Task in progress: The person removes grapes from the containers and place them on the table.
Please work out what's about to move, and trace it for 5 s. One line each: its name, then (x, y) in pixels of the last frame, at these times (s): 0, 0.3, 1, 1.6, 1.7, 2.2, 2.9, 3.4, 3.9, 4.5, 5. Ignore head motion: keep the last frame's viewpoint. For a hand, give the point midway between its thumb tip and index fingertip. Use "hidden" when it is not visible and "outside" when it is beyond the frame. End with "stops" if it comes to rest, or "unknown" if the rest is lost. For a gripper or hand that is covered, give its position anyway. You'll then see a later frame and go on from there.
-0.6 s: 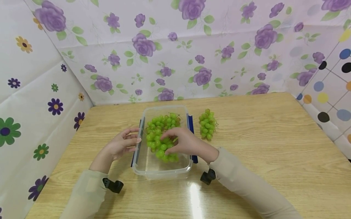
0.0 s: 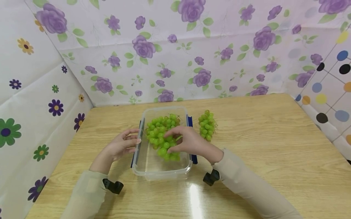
bunch of green grapes: (165, 144) (167, 142) (171, 138) (176, 132) (178, 130) (186, 126) (199, 121) (209, 117) (217, 114) (221, 113) (224, 115)
right hand: (163, 144) (165, 143) (171, 137) (178, 131) (180, 130) (188, 127) (200, 122) (210, 116) (216, 113) (221, 113) (223, 114)

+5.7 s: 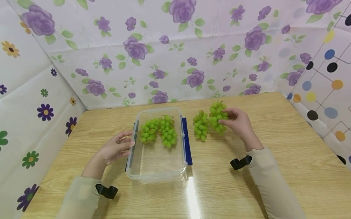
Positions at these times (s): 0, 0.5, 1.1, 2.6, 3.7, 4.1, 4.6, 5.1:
bunch of green grapes: (218, 117) (218, 120) (219, 122) stops
right hand: (218, 115) (217, 117) (218, 118) (218, 118) (220, 119) (217, 119) (211, 117) (201, 117)

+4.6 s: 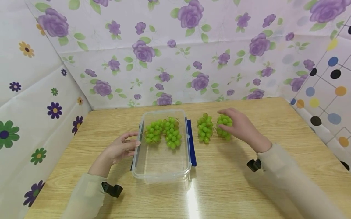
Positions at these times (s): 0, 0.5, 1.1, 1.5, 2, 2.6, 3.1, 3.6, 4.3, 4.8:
right hand: (215, 119) (206, 119) (194, 119) (185, 119) (177, 121) (170, 122) (168, 121) (165, 123) (166, 127) (166, 128)

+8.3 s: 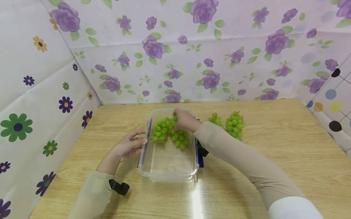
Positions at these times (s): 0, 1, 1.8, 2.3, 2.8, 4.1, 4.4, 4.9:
bunch of green grapes: (179, 133) (179, 130) (178, 129) (179, 127) (180, 127) (194, 123) (198, 124) (205, 124)
right hand: (172, 122) (173, 120) (173, 118) (177, 116) (178, 116) (194, 112) (198, 114) (206, 114)

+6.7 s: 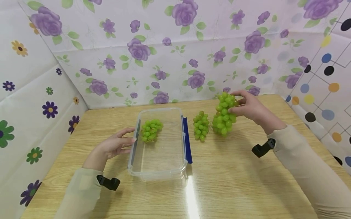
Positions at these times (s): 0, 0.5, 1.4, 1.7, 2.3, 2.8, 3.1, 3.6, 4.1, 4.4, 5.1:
bunch of green grapes: (226, 113) (230, 117) (237, 120) (239, 122) (240, 124) (241, 124) (241, 125) (240, 124) (239, 124) stops
right hand: (226, 102) (229, 107) (237, 110) (239, 111) (241, 114) (241, 114) (241, 114) (241, 114) (241, 113) (241, 111) (241, 109)

